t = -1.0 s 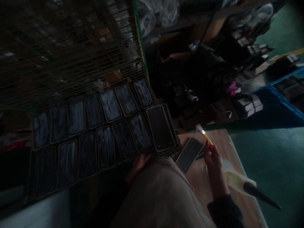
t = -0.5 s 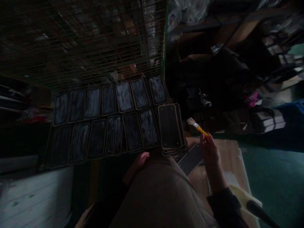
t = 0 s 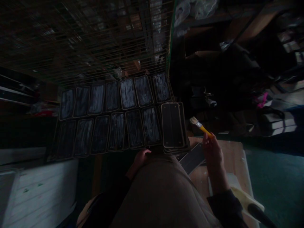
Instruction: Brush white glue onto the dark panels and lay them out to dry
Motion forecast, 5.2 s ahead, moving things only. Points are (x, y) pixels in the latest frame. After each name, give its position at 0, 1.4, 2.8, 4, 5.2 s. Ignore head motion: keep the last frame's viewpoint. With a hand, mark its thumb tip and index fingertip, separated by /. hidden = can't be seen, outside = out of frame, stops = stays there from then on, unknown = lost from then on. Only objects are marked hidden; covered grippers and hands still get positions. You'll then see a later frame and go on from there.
yellow-handled glue brush: (202, 128) (176, 113) (173, 131) (179, 133) (181, 107)
left hand: (148, 154)/(151, 153) (167, 144)/(163, 147) (166, 144)/(163, 147) (166, 145)/(163, 148) (167, 144)/(164, 145)
right hand: (213, 136)/(211, 134) (181, 117)/(175, 115) (177, 127)/(174, 126) (184, 131)/(181, 130) (184, 110)/(179, 108)

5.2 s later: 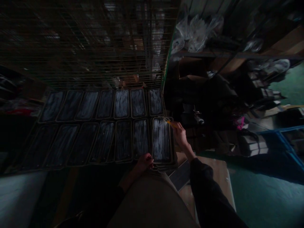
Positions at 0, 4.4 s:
yellow-handled glue brush: (171, 124) (175, 150)
dark panel with tan edging: (162, 139) (39, 144)
right hand: (173, 127)/(169, 124) (182, 151)/(183, 147)

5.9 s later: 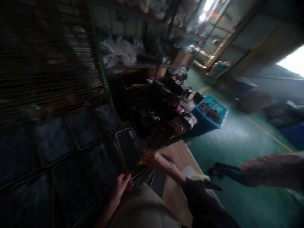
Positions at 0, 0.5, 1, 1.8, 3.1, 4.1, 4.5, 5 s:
yellow-handled glue brush: (142, 161) (141, 155) (140, 149) (130, 140) (121, 136) (129, 169) (128, 142) (135, 170)
right hand: (143, 162)/(140, 163) (141, 163)/(139, 160) (141, 154)/(140, 154) (132, 142)/(129, 143) (126, 139)/(122, 140) (134, 168)/(130, 169) (132, 142)/(131, 141) (140, 164)/(138, 164)

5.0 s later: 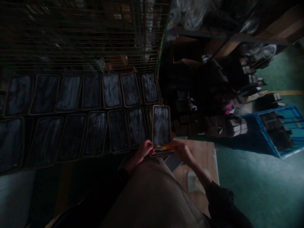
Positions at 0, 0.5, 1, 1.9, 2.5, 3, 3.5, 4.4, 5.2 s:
yellow-handled glue brush: (164, 148) (176, 133) (180, 120) (193, 134) (211, 196) (211, 194) (209, 193) hidden (171, 116)
dark panel with tan edging: (161, 127) (162, 128) (163, 129) (150, 87) stops
left hand: (155, 145)/(152, 145) (157, 145)/(153, 145) (158, 143)/(156, 140) (150, 95)/(147, 97) (157, 137)/(151, 136) (160, 148)/(152, 146) (163, 150)/(155, 150) (162, 149)/(157, 146) (157, 147)/(152, 146)
right hand: (171, 145)/(169, 144) (182, 132)/(180, 132) (184, 122)/(182, 120) (198, 141)/(199, 140) (218, 202)/(215, 202) (213, 194)/(211, 193) (210, 193)/(206, 191) unknown

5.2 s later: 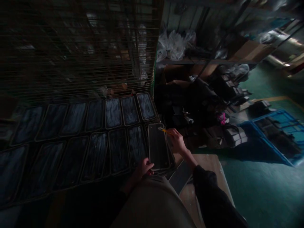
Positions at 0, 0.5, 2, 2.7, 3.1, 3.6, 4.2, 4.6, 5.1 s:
yellow-handled glue brush: (166, 131) (165, 139) (156, 127) (161, 161) (164, 130) (168, 152) (167, 165) (188, 144) (184, 149)
dark panel with tan edging: (159, 146) (157, 146) (156, 146) (156, 144) (157, 145) (157, 145) (158, 144) (163, 142) (163, 135)
left hand: (157, 163)/(152, 163) (155, 163)/(151, 164) (153, 165)/(149, 165) (152, 165)/(149, 165) (152, 166)/(150, 165) (154, 166)/(151, 166) (155, 166)/(153, 166) (156, 156)/(156, 146) (150, 138)/(152, 131)
right hand: (169, 134)/(166, 133) (168, 140)/(165, 140) (157, 127)/(156, 128) (162, 156)/(162, 156) (166, 131)/(164, 131) (170, 153)/(167, 154) (173, 162)/(170, 163) (198, 152)/(198, 148) (189, 156)/(185, 150)

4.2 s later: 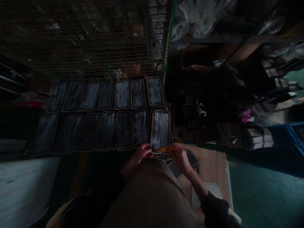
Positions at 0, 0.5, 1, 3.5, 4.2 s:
yellow-handled glue brush: (164, 149) (190, 134) (184, 138) hidden hidden
dark panel with tan edging: (161, 130) (164, 128) (165, 120) (63, 133) (63, 133)
dark panel with tan edging: hidden (161, 146) (161, 146) (161, 146) (158, 136)
left hand: (154, 149)/(151, 149) (153, 140)/(156, 131) (148, 121)/(152, 114) (85, 148)/(86, 152) (151, 133)/(152, 130)
right hand: (170, 149)/(167, 148) (199, 143)/(201, 140) (188, 146)/(186, 140) (153, 139)/(156, 137) (169, 143)/(169, 142)

